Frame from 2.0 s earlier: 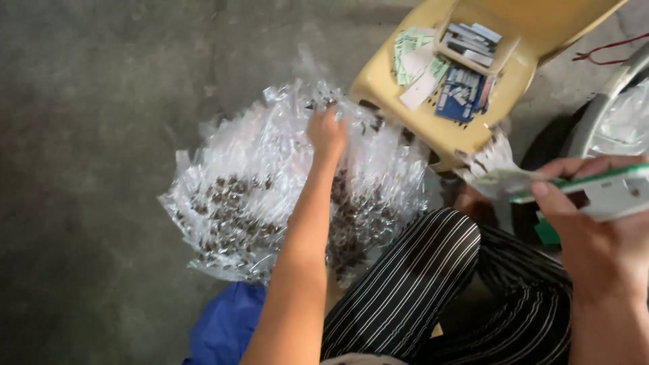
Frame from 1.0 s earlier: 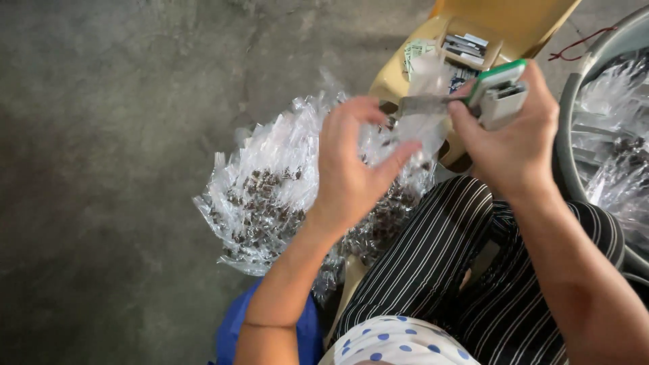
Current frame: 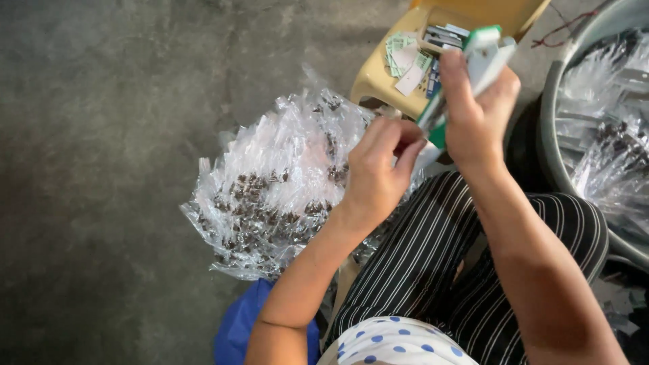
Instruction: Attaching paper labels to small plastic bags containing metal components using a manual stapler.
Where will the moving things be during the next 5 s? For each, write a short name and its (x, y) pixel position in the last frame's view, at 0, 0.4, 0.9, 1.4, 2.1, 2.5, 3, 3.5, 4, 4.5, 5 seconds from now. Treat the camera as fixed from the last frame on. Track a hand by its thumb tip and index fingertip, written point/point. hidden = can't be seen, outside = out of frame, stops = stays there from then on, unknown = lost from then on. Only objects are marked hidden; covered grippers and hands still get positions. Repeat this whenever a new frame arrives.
green and white stapler: (469, 79) (521, 85) (560, 107) (516, 113) (493, 118) (499, 127) (538, 93) (469, 82) (479, 92) (486, 113) (464, 121)
paper label with small plastic bags: (418, 142) (411, 120) (485, 104) (443, 128) (402, 136) (412, 144) (407, 133) (405, 139) (405, 145) (415, 122) (416, 120)
small clear bag of metal parts: hidden hidden hidden (349, 131) (418, 120) (407, 171) hidden hidden hidden hidden hidden
left hand: (421, 141)/(418, 140) (402, 117)/(403, 98) (378, 131)/(368, 134) (350, 137)/(347, 127) (427, 144)/(418, 97) (421, 171)/(429, 135) (406, 137)/(406, 127) (398, 147)/(394, 137) (395, 143)/(395, 134) (434, 157)/(383, 93) (405, 138)/(395, 95)
right hand: (451, 57)/(454, 87) (486, 81)/(485, 80) (520, 106)/(554, 90) (473, 124)/(490, 108) (440, 136)/(458, 108) (439, 136)/(473, 114) (494, 78)/(507, 64) (447, 65)/(452, 86) (480, 59)/(471, 71) (442, 129)/(462, 118) (441, 134)/(455, 119)

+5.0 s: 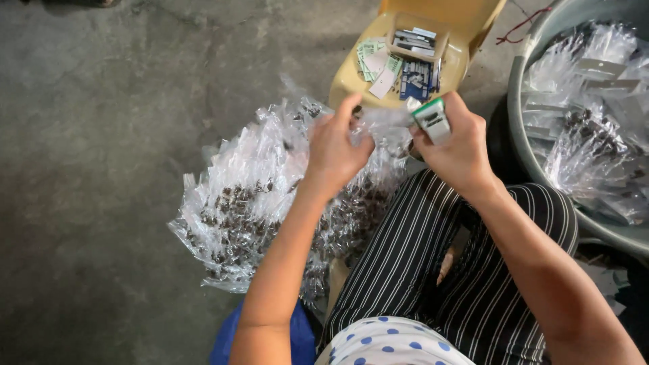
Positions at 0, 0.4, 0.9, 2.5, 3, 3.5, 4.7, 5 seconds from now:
green and white stapler: (431, 120) (439, 110) (444, 138) (611, 180) (512, 115) (546, 88) (450, 91) (482, 94)
paper label with small plastic bags: (385, 122) (384, 120) (395, 138) (587, 185) hidden hidden hidden hidden
paper label with small plastic bags: (382, 83) (382, 83) hidden (375, 74) (451, 88) (470, 79) (366, 119) (379, 116)
small clear bag of metal parts: hidden hidden hidden hidden hidden (356, 146) (384, 130) (380, 155)
left hand: (377, 140)/(363, 99) (376, 134)/(366, 94) (417, 162)/(382, 100) (373, 96)/(363, 87) (434, 101)/(442, 95) (364, 146)/(356, 150) (381, 135)/(349, 82) (414, 163)/(406, 115)
right hand: (411, 134)/(422, 118) (418, 125)/(431, 110) (409, 151)/(424, 145) (598, 187)/(630, 174) (476, 106)/(497, 102) (504, 87)/(531, 74) (405, 107)/(425, 79) (421, 107)/(446, 94)

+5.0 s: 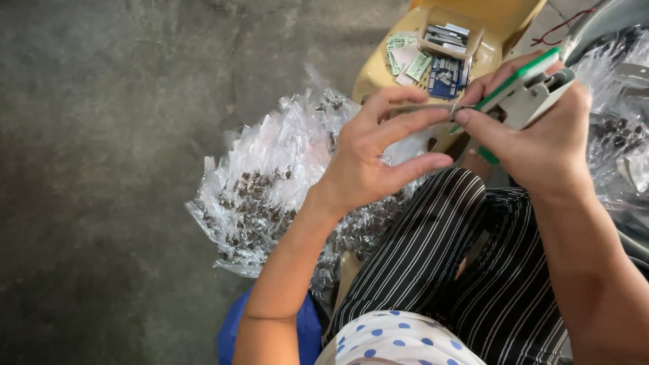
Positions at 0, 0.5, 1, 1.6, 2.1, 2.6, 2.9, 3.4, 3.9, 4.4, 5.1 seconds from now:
green and white stapler: (525, 96) (538, 73) (532, 71) (599, 93) (487, 114) (494, 90) (515, 103) (518, 107) (505, 110) (473, 68) (585, 86)
paper label with small plastic bags: (421, 109) (437, 120) (441, 92) (514, 96) (438, 128) (415, 103) (416, 118) (434, 136) (421, 130) (428, 135) (509, 85)
small clear bag of metal parts: (411, 152) (425, 160) (430, 134) (482, 93) hidden hidden hidden hidden hidden hidden hidden
small clear bag of metal parts: hidden hidden hidden (373, 132) (383, 102) (418, 103) (408, 126) (412, 160) (401, 174) hidden hidden
left hand: (447, 162)/(445, 112) (437, 129)/(431, 121) (444, 100)/(434, 92) (376, 150)/(380, 147) (379, 118)/(372, 119) (418, 160)/(390, 139) (428, 141)/(405, 78) (430, 138)/(432, 112) (400, 137)/(411, 121) (429, 129)/(421, 125) (423, 102)/(420, 110)
right hand: (458, 107)/(487, 95) (535, 44)/(526, 43) (490, 74)/(500, 63) (548, 96)/(585, 80) (463, 125)/(485, 118) (455, 97)/(474, 84) (455, 114)/(486, 88) (456, 128)/(486, 103) (452, 126)/(472, 101) (453, 37)/(469, 81) (548, 79)/(578, 61)

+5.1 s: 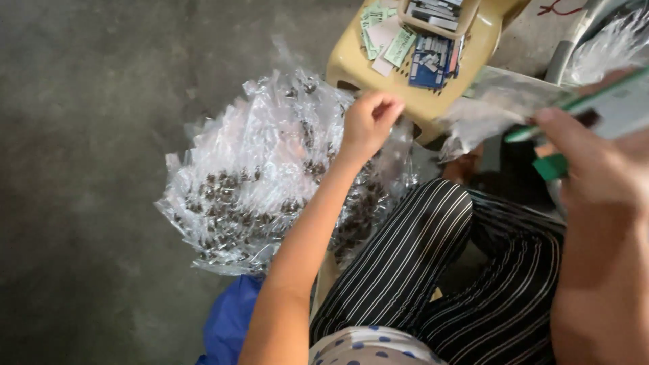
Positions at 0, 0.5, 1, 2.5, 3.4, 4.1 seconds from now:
green and white stapler: (598, 117) (625, 135) (487, 145) (458, 122) (442, 115) (421, 171)
paper label with small plastic bags: (502, 103) (537, 109) (411, 154) (380, 192) (373, 173) (388, 153)
small clear bag of metal parts: hidden (379, 137) (369, 118) hidden hidden hidden
left hand: (400, 107)/(398, 116) (379, 146)/(381, 152) (356, 124)/(338, 135) (390, 198)/(380, 188) (372, 182)/(364, 176) (393, 168)/(376, 128)
right hand: (552, 104)/(593, 79) (581, 120)/(629, 104) (440, 157)/(466, 140) (433, 91)/(435, 108) (434, 87)/(436, 89) (409, 177)/(419, 159)

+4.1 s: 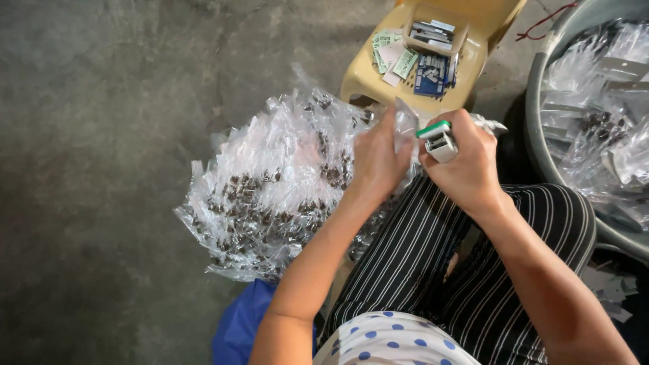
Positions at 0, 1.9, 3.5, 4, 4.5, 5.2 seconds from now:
green and white stapler: (437, 141) hidden (513, 147) (509, 112) (384, 98) (425, 117)
paper label with small plastic bags: (408, 130) outside hidden hidden hidden hidden
green printed paper label: hidden (395, 54) (477, 125) (465, 111) (326, 117) (360, 137)
small clear bag of metal parts: hidden hidden (273, 117) (271, 132) (325, 122) (361, 171)
left hand: (412, 143)/(396, 111) (405, 71)/(391, 63) (278, 117)/(274, 119) (271, 139)/(271, 148) (328, 177)/(325, 176) (358, 156)/(356, 142)
right hand: (426, 149)/(435, 129) outside (492, 125)/(500, 127) (481, 113)/(499, 95) (359, 114)/(373, 95) (377, 132)/(395, 113)

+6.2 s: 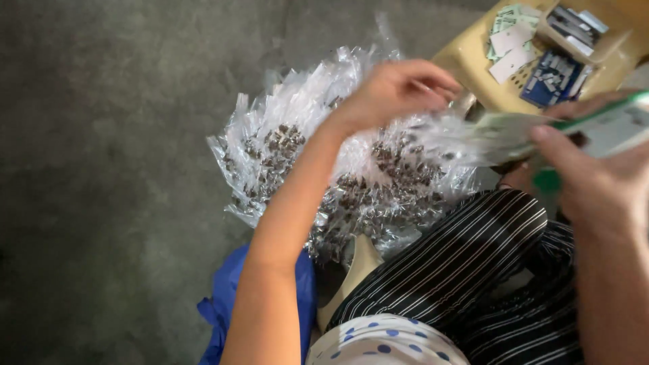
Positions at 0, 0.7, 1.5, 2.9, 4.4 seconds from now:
green and white stapler: (603, 134) (565, 153) outside (572, 137) outside
green printed paper label: (502, 134) (479, 148) (570, 191) (487, 129) (519, 115)
small clear bag of metal parts: (441, 140) (475, 174) (531, 225) (460, 157) (486, 174)
small clear bag of metal parts: hidden (370, 110) (537, 217) (466, 152) hidden
left hand: (438, 104)/(448, 90) (351, 122)/(356, 121) (528, 199)/(570, 196) (445, 126)/(456, 109) (526, 263)/(494, 188)
right hand: (537, 128)/(564, 114) (513, 150)/(537, 140) (588, 183)/outside (514, 133)/(551, 121) (571, 141)/(627, 131)

